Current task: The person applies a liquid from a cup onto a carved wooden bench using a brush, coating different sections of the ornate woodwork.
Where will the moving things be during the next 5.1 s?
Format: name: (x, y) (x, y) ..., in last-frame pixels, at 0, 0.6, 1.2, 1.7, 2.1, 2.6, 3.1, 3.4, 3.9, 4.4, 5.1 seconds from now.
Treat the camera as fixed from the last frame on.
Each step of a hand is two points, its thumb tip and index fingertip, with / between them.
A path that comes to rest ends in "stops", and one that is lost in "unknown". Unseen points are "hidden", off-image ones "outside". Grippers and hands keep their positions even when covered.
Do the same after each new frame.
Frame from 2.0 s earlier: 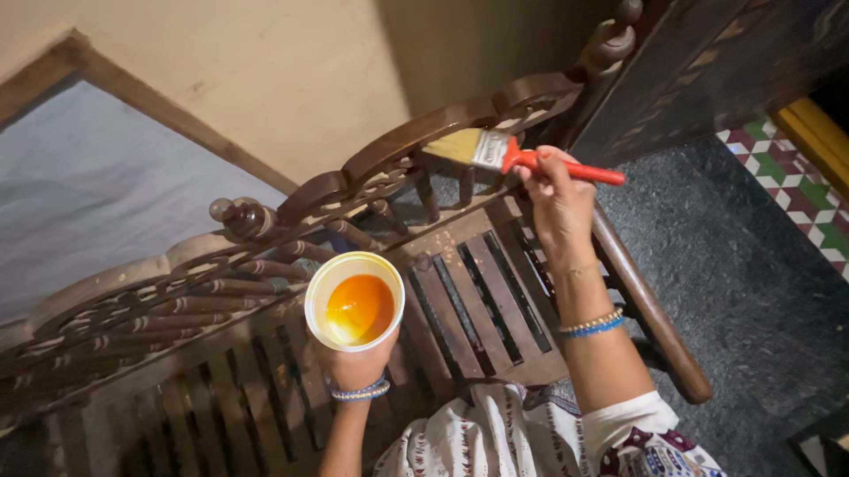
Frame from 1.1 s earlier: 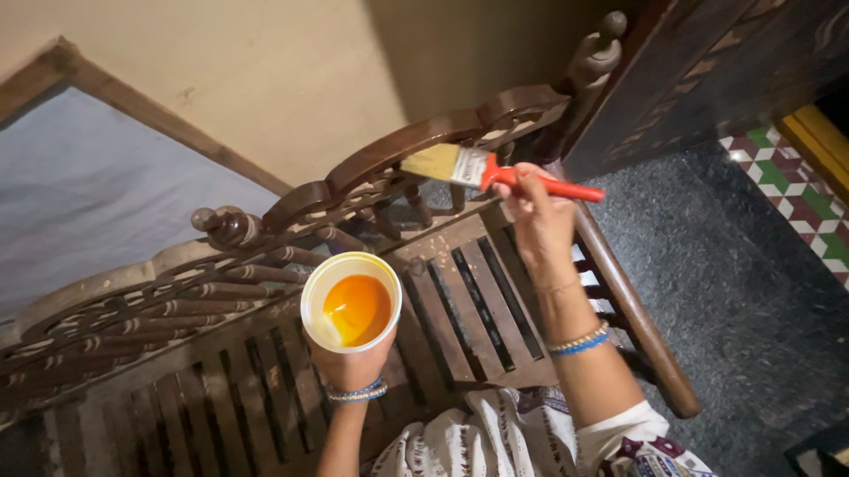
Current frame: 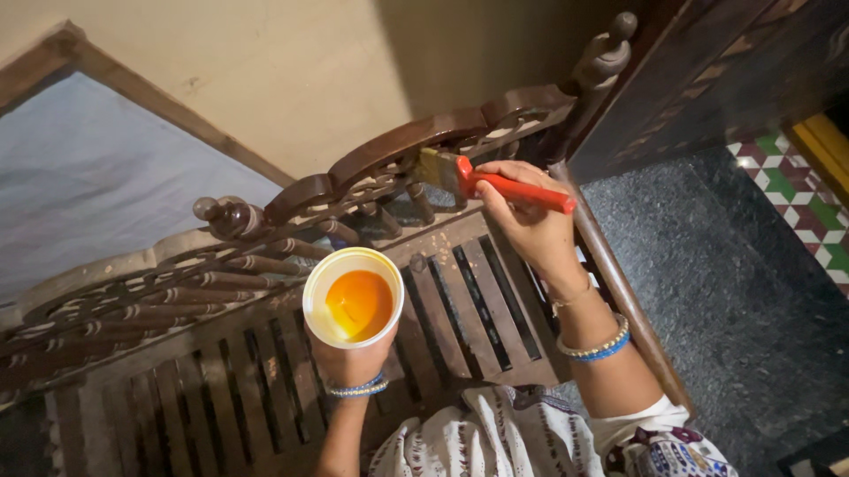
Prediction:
red-handled paintbrush: (486, 184) (486, 198) (488, 205) (435, 231) (422, 221) (419, 216) (442, 247) (445, 231) (436, 217) stops
left hand: (395, 306)/(367, 299) (394, 308)/(340, 291) (393, 312)/(339, 292) (392, 315)/(338, 295) (390, 314)/(329, 295) (387, 314)/(330, 292) (385, 317)/(337, 290) (387, 317)/(332, 292) stops
right hand: (484, 188)/(486, 170) (484, 204)/(488, 184) (488, 210)/(491, 191) (436, 246)/(432, 224) (429, 248)/(414, 217) (418, 229)/(412, 206) (449, 277)/(433, 244) (461, 269)/(433, 234) (453, 244)/(424, 217) (450, 238)/(429, 216) (445, 243)/(420, 218)

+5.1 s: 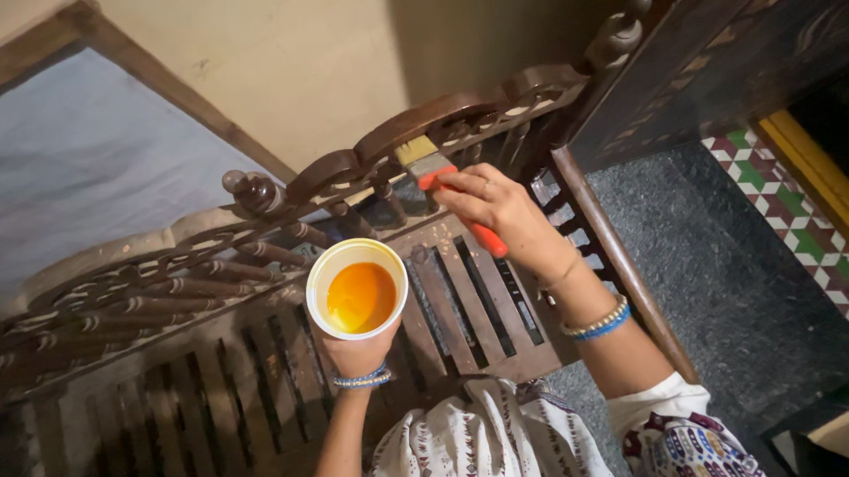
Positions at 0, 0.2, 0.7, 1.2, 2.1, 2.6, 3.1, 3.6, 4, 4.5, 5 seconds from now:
white plastic cup: (356, 289) (354, 290) (360, 284) (359, 279) (398, 286) (424, 268) (418, 248) (367, 264) (359, 272) (355, 279) (357, 282)
red-handled paintbrush: (450, 192) (446, 211) (454, 219) (504, 226) (459, 292) (490, 292) (529, 271) (486, 207) (483, 189) (450, 218) (425, 235)
left hand: (399, 301)/(343, 277) (398, 301)/(341, 277) (398, 301)/(346, 274) (395, 300)/(347, 269) (413, 295)/(378, 264) (439, 286)/(380, 260) (448, 262)/(379, 242) (403, 280)/(342, 256) (393, 289)/(338, 266) (391, 296)/(341, 272) (387, 295)/(329, 269)
right hand: (460, 216)/(436, 191) (457, 238)/(439, 215) (460, 238)/(450, 223) (512, 237)/(517, 222) (455, 289)/(461, 278) (478, 287)/(486, 278) (546, 273)/(548, 261) (510, 218)/(505, 204) (506, 195)/(501, 183) (452, 228)/(454, 215) (443, 277)/(419, 247)

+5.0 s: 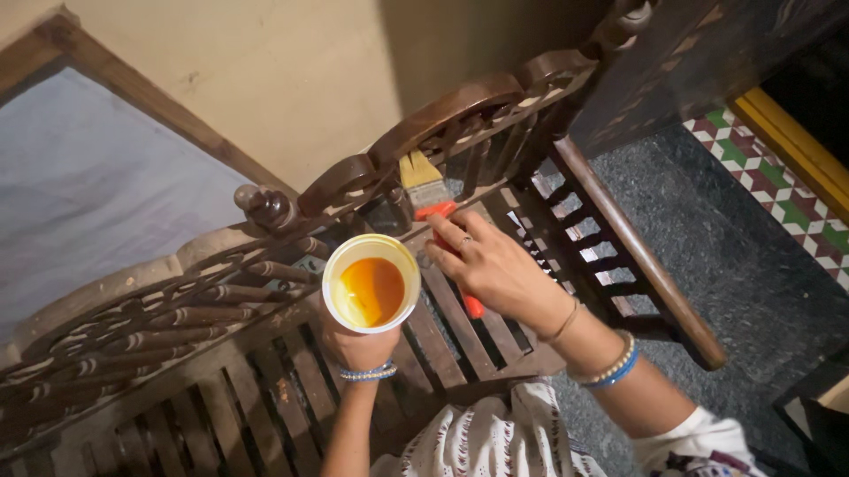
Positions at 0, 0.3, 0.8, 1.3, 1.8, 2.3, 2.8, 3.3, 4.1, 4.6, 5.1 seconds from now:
white plastic cup: (371, 284) (372, 283) (368, 287) (373, 285) (367, 288) (367, 288) (372, 289) (363, 294) (364, 302) stops
red-handled paintbrush: (440, 228) (452, 219) (448, 211) (452, 205) (456, 222) (452, 232) (451, 238) (449, 232) (447, 228) (457, 209) (468, 217)
left hand: (402, 294)/(342, 272) (406, 293)/(351, 271) (408, 297)/(354, 274) (411, 296)/(362, 272) (403, 297)/(348, 275) (404, 299)/(347, 274) (407, 302)/(346, 274) (402, 311)/(342, 287) (402, 314)/(325, 300) (404, 313)/(344, 293) (406, 313)/(340, 294)
right hand: (461, 269)/(435, 240) (461, 257)/(455, 243) (457, 247)/(458, 236) (458, 236)/(459, 224) (474, 261)/(447, 237) (462, 266)/(444, 241) (458, 269)/(447, 251) (461, 261)/(451, 248) (461, 258)/(448, 243) (464, 222)/(462, 217) (467, 228)/(468, 221)

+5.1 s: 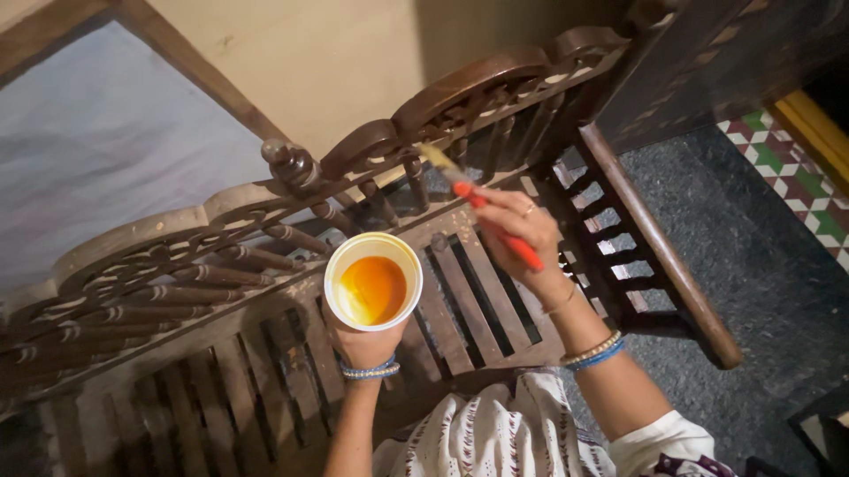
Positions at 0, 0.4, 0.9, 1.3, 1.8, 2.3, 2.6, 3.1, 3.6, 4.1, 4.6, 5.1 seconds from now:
red-handled paintbrush: (476, 204) (472, 206) (451, 208) (429, 202) (466, 196) (456, 193) (465, 191) (447, 192) (438, 186) (459, 218) (428, 208) (455, 212)
left hand: (409, 297)/(345, 274) (411, 297)/(350, 271) (413, 296)/(345, 273) (413, 295)/(342, 272) (412, 295)/(342, 273) (413, 294)/(344, 271) (413, 299)/(339, 274) (409, 299)/(358, 270) (413, 292)/(373, 266) (413, 300)/(359, 275) (408, 301)/(349, 279) (410, 305)/(337, 283)
right hand: (475, 215)/(476, 207) (472, 220)/(470, 211) (455, 227)/(445, 212) (439, 234)/(422, 212) (479, 225)/(457, 205) (466, 218)/(446, 200) (467, 213)/(459, 202) (448, 215)/(441, 205) (446, 211)/(434, 197) (465, 246)/(454, 230) (432, 241)/(424, 221) (461, 242)/(449, 223)

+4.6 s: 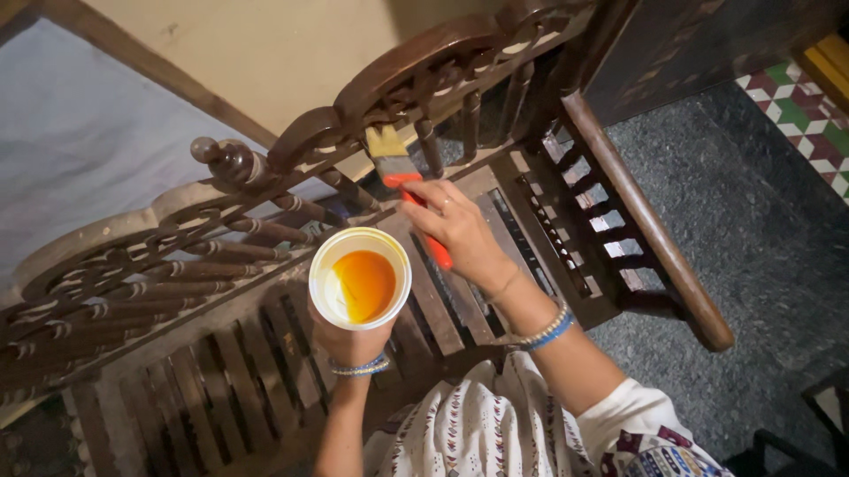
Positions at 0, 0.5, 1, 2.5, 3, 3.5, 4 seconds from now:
red-handled paintbrush: (407, 193) (437, 195) (449, 175) (442, 162) (422, 176) (435, 170) (457, 156)
left hand: (398, 288)/(334, 268) (400, 291)/(323, 272) (400, 286)/(326, 268) (405, 289)/(349, 274) (407, 290)/(369, 282) (405, 289)/(340, 269) (405, 289)/(343, 269)
right hand: (414, 227)/(404, 207) (445, 226)/(430, 208) (465, 213)/(443, 192) (446, 180)/(437, 169) (424, 209)/(411, 184) (447, 203)/(428, 183) (463, 177)/(453, 167)

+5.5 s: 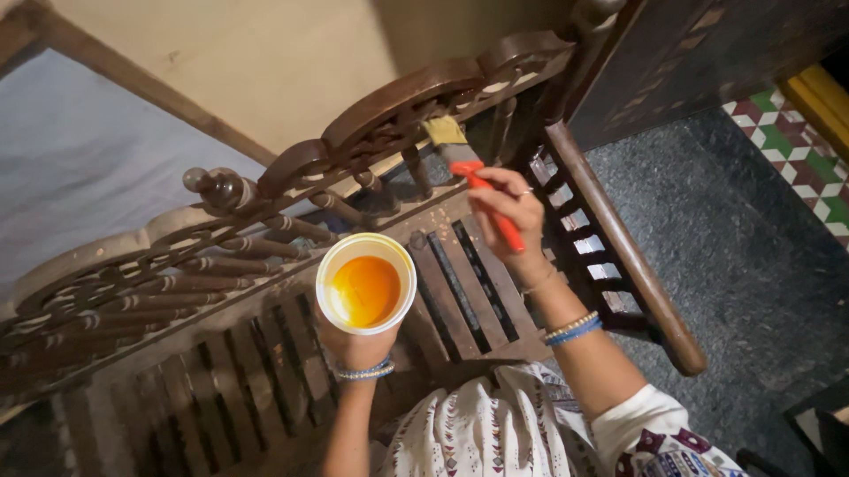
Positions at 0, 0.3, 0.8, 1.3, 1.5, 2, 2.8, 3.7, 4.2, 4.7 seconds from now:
white plastic cup: (366, 284) (372, 282) (372, 278) (378, 279) (375, 283) (381, 273) (421, 261) (416, 254) (420, 244) (404, 224)
red-handled paintbrush: (475, 182) (465, 186) (454, 175) (448, 180) (441, 190) (493, 212) (472, 241) (501, 291) (511, 283) (530, 228)
left hand: (403, 292)/(355, 271) (406, 290)/(355, 266) (408, 288)/(361, 266) (410, 284)/(366, 259) (409, 287)/(365, 262) (415, 285)/(345, 263) (438, 278)/(367, 250) (436, 272)/(374, 237) (441, 269)/(369, 235) (442, 245)/(364, 217)
right hand: (476, 203)/(472, 192) (475, 217)/(459, 203) (461, 195)/(449, 184) (454, 208)/(442, 194) (445, 226)/(434, 208) (492, 241)/(493, 228) (465, 228)/(469, 229) (499, 318)/(496, 297) (508, 299)/(508, 281) (568, 260)/(566, 247)

